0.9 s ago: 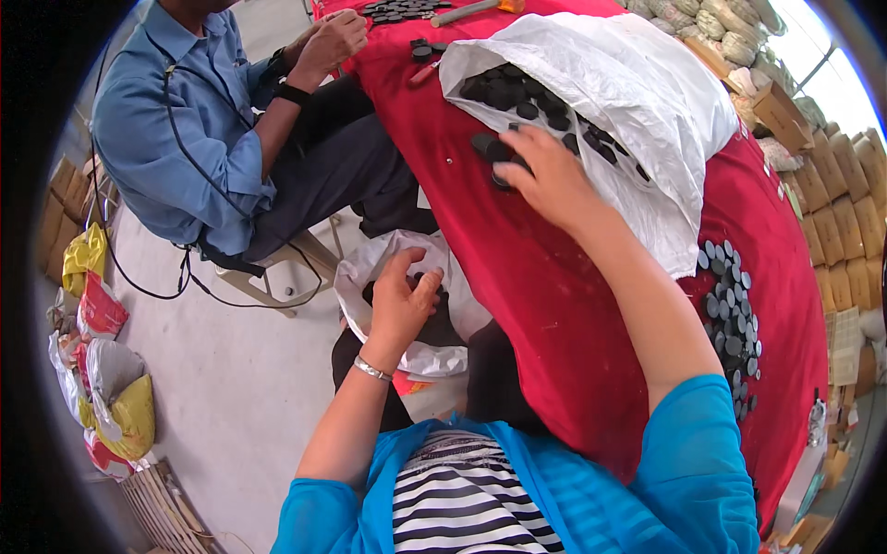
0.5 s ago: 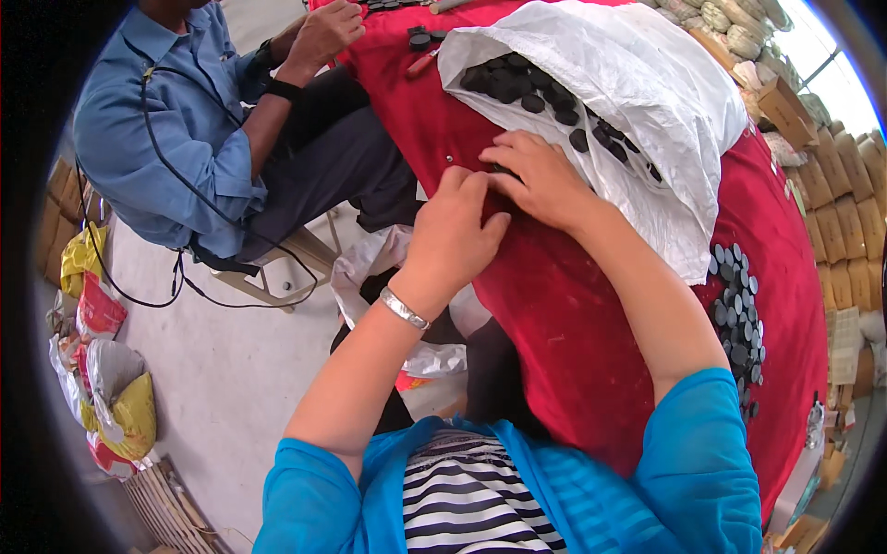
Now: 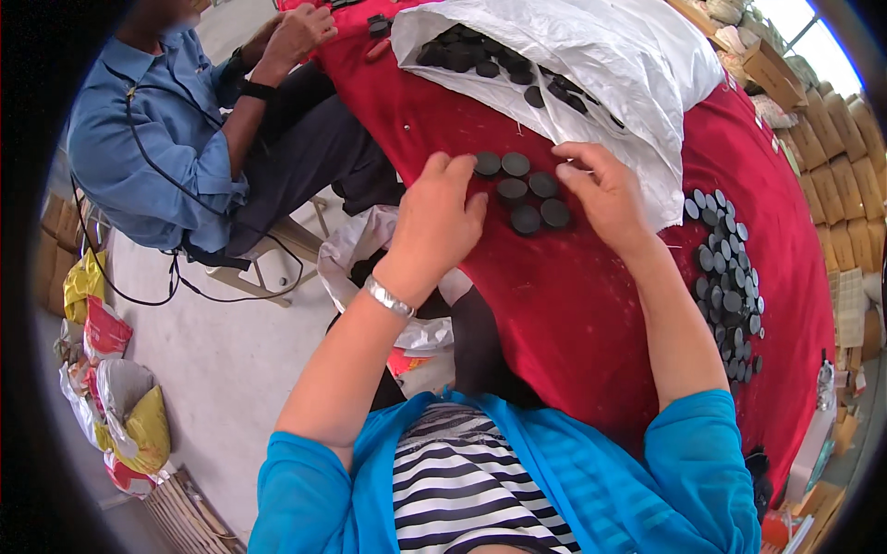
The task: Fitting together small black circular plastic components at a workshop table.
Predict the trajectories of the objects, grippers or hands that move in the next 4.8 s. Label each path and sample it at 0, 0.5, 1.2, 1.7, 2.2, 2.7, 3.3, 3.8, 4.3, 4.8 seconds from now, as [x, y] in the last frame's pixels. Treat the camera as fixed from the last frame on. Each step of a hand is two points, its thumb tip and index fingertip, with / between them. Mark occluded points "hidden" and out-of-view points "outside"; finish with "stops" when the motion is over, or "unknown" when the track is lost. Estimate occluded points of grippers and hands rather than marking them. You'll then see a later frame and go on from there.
black round plastic cap: [486, 163] [482, 157] [501, 186] [501, 194] [501, 200] [487, 203] [469, 207] [459, 211] [468, 216] [455, 213]
black round plastic cap: [542, 184] [547, 177] hidden hidden [532, 201] [520, 199] [506, 198] [502, 197] [503, 204] [496, 200]
left hand: [478, 197]/[473, 162] [489, 177]/[486, 154] [476, 179]/[488, 189] [482, 186]/[489, 190] [474, 190]/[492, 200] [500, 210]/[515, 215] [488, 203]/[484, 193] [485, 210]/[485, 199] [499, 216]/[493, 202] [484, 211]/[479, 199]
right hand: [570, 169]/[563, 150] [545, 184]/[543, 160] [539, 198]/[518, 173] [532, 208]/[530, 171] [540, 200]/[521, 171] [536, 215]/[515, 166] [523, 218]/[504, 176] [544, 188]/[539, 158] [524, 212]/[512, 179] [528, 203]/[516, 174]

